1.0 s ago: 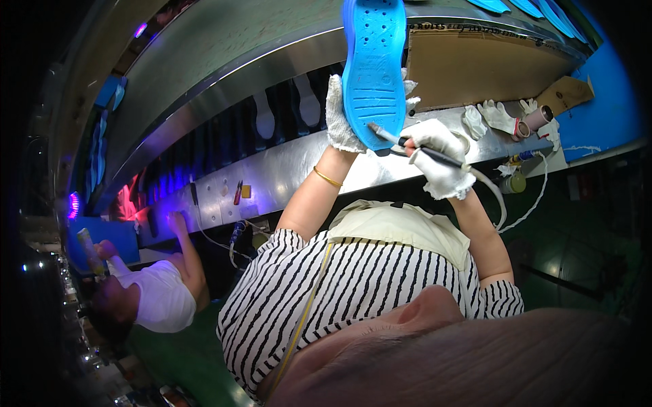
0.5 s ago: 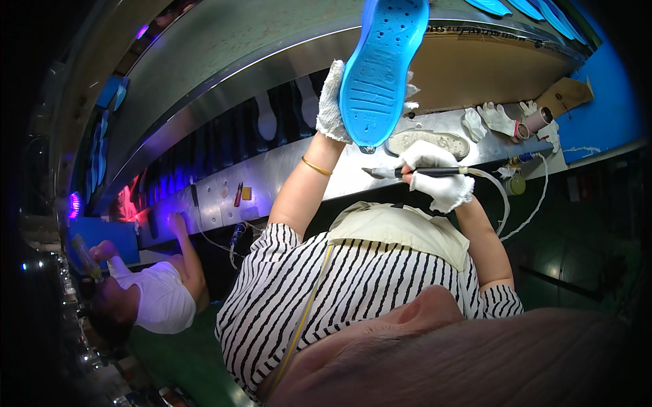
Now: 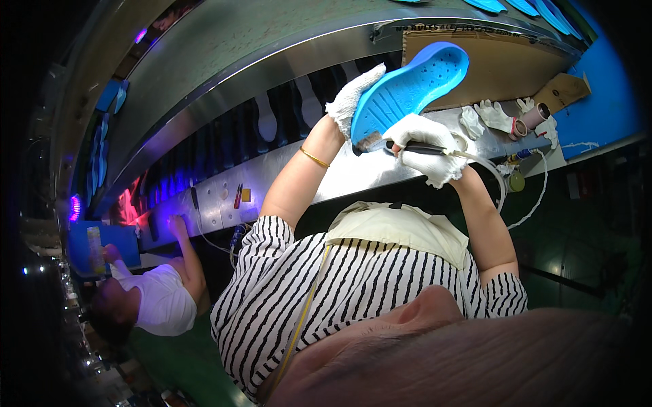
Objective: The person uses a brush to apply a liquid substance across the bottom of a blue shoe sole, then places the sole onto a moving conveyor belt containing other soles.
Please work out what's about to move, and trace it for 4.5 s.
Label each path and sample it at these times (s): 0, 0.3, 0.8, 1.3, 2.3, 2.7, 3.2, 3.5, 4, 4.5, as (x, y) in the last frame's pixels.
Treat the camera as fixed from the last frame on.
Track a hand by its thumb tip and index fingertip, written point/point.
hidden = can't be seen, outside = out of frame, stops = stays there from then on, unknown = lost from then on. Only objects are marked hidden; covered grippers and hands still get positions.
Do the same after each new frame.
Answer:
blue shoe sole: (407, 94) (413, 111) (419, 116) (418, 118) (409, 95) (406, 96) (358, 37) outside outside outside
black-handled brush with hose: (411, 148) (427, 141) (433, 142) (486, 91) (425, 129) (429, 114) (450, 126) (457, 128) (454, 124) (449, 125)
left hand: (379, 66)/(405, 83) (401, 81)/(416, 99) (406, 87)/(420, 103) (383, 92)/(420, 109) (366, 90)/(408, 90) (361, 94)/(405, 95) (321, 28)/(384, 24) outside (259, 28)/(248, 20) (191, 92)/(180, 95)
right hand: (403, 157)/(401, 149) (416, 154)/(414, 148) (427, 151)/(427, 145) (473, 91)/(475, 85) (416, 129)/(421, 120) (420, 115)/(422, 108) (447, 140)/(458, 136) (454, 136)/(464, 129) (455, 130)/(462, 123) (452, 133)/(457, 122)

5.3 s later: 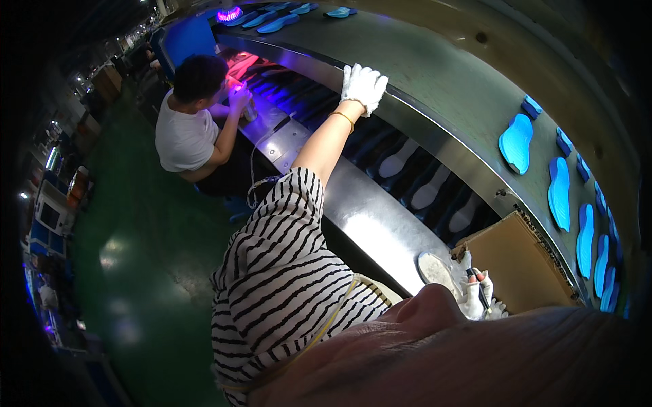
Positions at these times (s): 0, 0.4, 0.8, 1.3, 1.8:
black-handled brush with hose: (473, 277) (466, 259) (461, 265) (460, 268) (459, 279)
right hand: (471, 279)/(478, 275) (465, 262)/(474, 257) (460, 268)/(467, 266) (457, 265)/(461, 264) (457, 280)/(463, 279)

